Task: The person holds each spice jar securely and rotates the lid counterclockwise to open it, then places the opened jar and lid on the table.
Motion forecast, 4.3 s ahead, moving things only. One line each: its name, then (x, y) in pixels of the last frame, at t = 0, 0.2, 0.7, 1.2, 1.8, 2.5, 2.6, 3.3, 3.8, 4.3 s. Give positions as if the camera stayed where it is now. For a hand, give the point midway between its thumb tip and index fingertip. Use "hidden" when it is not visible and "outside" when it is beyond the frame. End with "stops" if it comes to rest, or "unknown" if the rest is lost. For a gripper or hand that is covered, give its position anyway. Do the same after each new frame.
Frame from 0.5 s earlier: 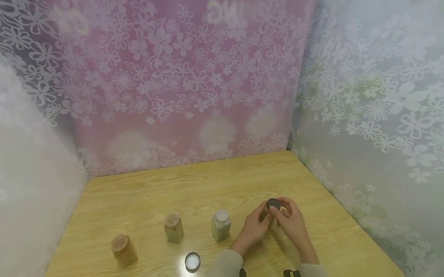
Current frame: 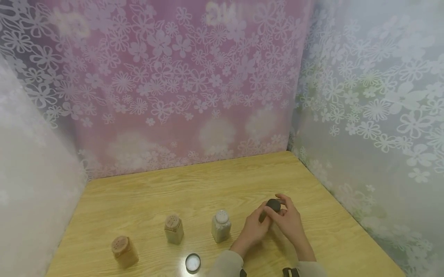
black round jar lid: (273, 205) (274, 204) (273, 204) (274, 205) (274, 205) (277, 207) (279, 209) (285, 221) (288, 231) (290, 234)
right hand: (274, 201) (277, 203) (274, 202) (274, 203) (275, 204) (278, 207) (279, 208) (288, 220) (291, 229) (293, 232)

